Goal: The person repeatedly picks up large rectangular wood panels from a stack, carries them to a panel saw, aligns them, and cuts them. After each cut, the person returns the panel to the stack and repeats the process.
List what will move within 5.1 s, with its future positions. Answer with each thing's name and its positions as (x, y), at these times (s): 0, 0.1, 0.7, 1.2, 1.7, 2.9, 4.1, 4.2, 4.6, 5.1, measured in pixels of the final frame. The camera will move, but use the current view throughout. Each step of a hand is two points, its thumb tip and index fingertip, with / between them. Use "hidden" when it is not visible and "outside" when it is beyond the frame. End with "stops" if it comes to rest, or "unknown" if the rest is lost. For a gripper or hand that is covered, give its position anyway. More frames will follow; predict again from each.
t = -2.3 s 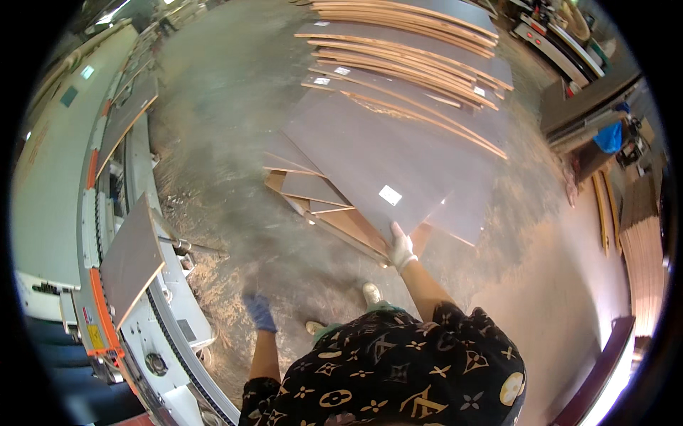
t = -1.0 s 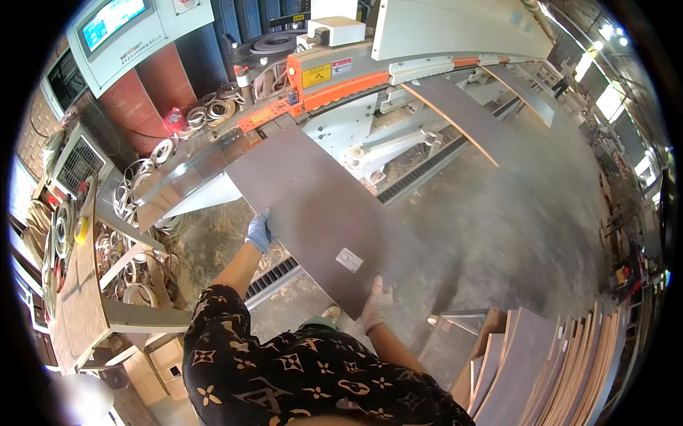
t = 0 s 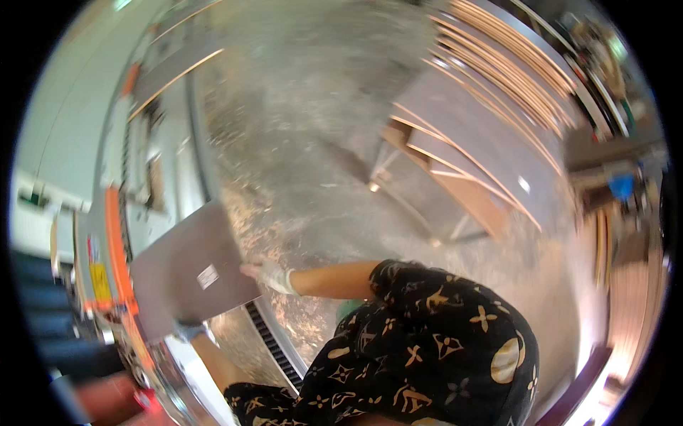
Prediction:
medium grey-brown wood panel: (190, 272) (203, 244) (175, 50) (175, 50) (175, 50) (175, 50) (175, 50) (175, 50) (175, 50) hidden
large grey-brown wood panel: (475, 144) (475, 144) (498, 155) (522, 182) (536, 199) (291, 398) (104, 146) stops
narrow grey-brown wood strip: (524, 124) (524, 124) (524, 124) (524, 124) (524, 124) (524, 124) (524, 124) (524, 124) (514, 110) (488, 127)
left hand: (171, 318)/(174, 306) (182, 292)/(184, 289) (383, 205)/(370, 195) (427, 169)/(427, 173) (456, 192)/(446, 189) (274, 416)/(268, 408) (315, 345)/(289, 357) (336, 331)/(310, 338) (350, 303)/(329, 304) (365, 287)/(339, 286)
right hand: (244, 270)/(252, 265) (309, 244)/(309, 236) (533, 235)/(531, 237) (503, 284)/(500, 285) (562, 267)/(554, 269) (401, 323)/(402, 302) (507, 197)/(519, 186) (523, 183)/(536, 173) (530, 162)/(540, 153) (503, 199)/(510, 189)

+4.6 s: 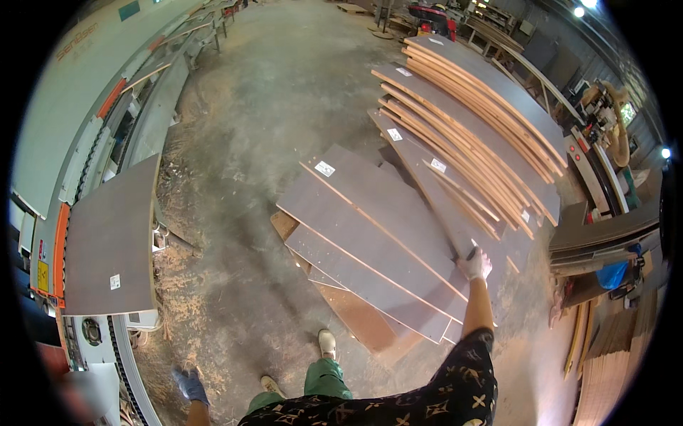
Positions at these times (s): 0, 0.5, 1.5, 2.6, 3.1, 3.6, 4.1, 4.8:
narrow grey-brown wood strip: (432, 192) (353, 225) (94, 335) (79, 306) (79, 307) (80, 306) (85, 284) (51, 188)
narrow grey-brown wood strip: (386, 222) (386, 222) hidden hidden hidden hidden hidden (371, 221)
left hand: (194, 371)/(177, 364) (191, 364)/(173, 354) (90, 321)/(93, 322) (89, 304)/(92, 309) (90, 304)/(93, 309) (89, 300)/(94, 311) (90, 275)/(93, 282) (125, 316)/(115, 308)
right hand: (458, 261)/(479, 248) (387, 315)/(406, 300) (167, 354)/(149, 328) (149, 312)/(136, 287) (146, 318)/(135, 293) (145, 311)/(134, 286) (140, 286)/(132, 261) (378, 253)/(401, 228)

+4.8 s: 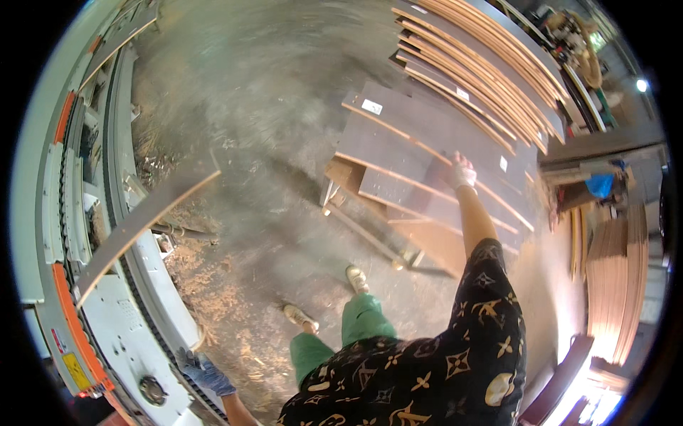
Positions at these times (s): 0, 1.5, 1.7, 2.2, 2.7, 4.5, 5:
narrow grey-brown wood strip: (438, 149) (162, 371) (156, 368) (153, 359) (168, 279) (128, 36) (128, 36)
long grey-brown wood plank: (422, 173) (422, 173) (422, 173) (422, 173) (422, 173) (304, 406) (193, 415)
left hand: (197, 354)/(178, 352) (137, 372)/(137, 368) (135, 371)/(135, 368) (133, 364)/(133, 360) (116, 333)/(118, 326) (229, 413)/(225, 405) (166, 401)/(164, 396)
right hand: (440, 178)/(454, 153) (223, 370)/(190, 352) (217, 364)/(185, 345) (205, 351)/(175, 333) (184, 317)/(165, 301) (423, 275)/(406, 276) (258, 349)/(255, 343)

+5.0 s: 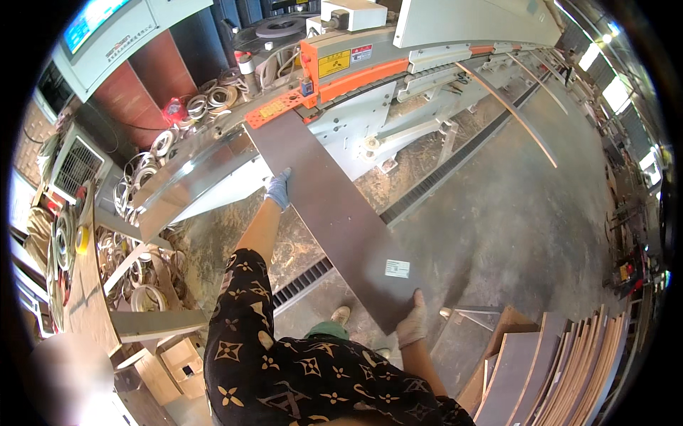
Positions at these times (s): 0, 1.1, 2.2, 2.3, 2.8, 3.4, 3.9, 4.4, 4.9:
long grey-brown wood plank: (333, 218) (549, 212) stops
long grey-brown wood plank: (539, 367) (539, 367) (508, 401) (506, 399) (463, 421) (364, 278) (351, 209) (385, 194) (513, 94)
left hand: (289, 170)/(289, 168) (366, 205)/(360, 186) (461, 368)/(465, 354) (462, 371)/(470, 358) (476, 394)/(473, 388) (309, 232)/(311, 228) (305, 158)/(304, 158) (342, 137)/(341, 138) (373, 213)/(366, 200)
right hand: (420, 291)/(411, 285) (474, 383)/(476, 392) outside outside outside (458, 343)/(459, 338) (439, 272)/(447, 276) (468, 257)/(463, 255) (481, 396)/(472, 393)

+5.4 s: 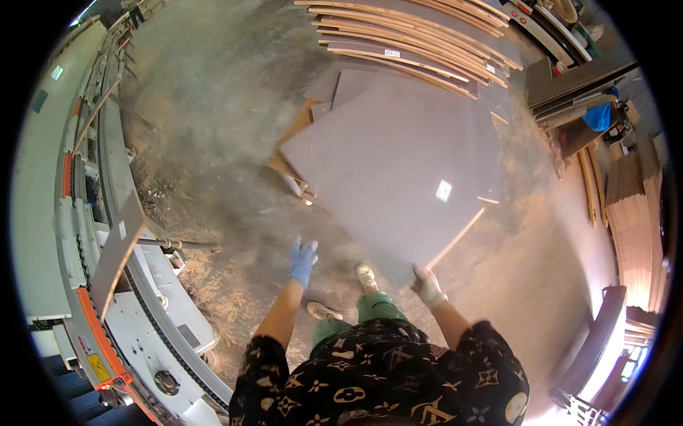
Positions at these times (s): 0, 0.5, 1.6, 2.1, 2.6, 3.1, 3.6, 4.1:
wide grey-brown wood panel with label: (390, 176) (398, 221) outside outside (152, 398) (118, 282) stops
wide plain grey-brown wood panel: (357, 85) (357, 85) (357, 85) (357, 85) (357, 85) (409, 133) (432, 170) (449, 190)
left hand: (312, 243)/(300, 237) (321, 236)/(313, 244) outside outside outside (223, 333)/(208, 333) (317, 199)/(297, 187) (335, 192)/(324, 198)
right hand: (417, 264)/(413, 267) (499, 263)/(486, 265) (163, 376)/(156, 368) (140, 346)/(134, 340) (260, 275)/(252, 255) (492, 191)/(495, 200) (467, 258)/(465, 257) (492, 279)/(488, 272)

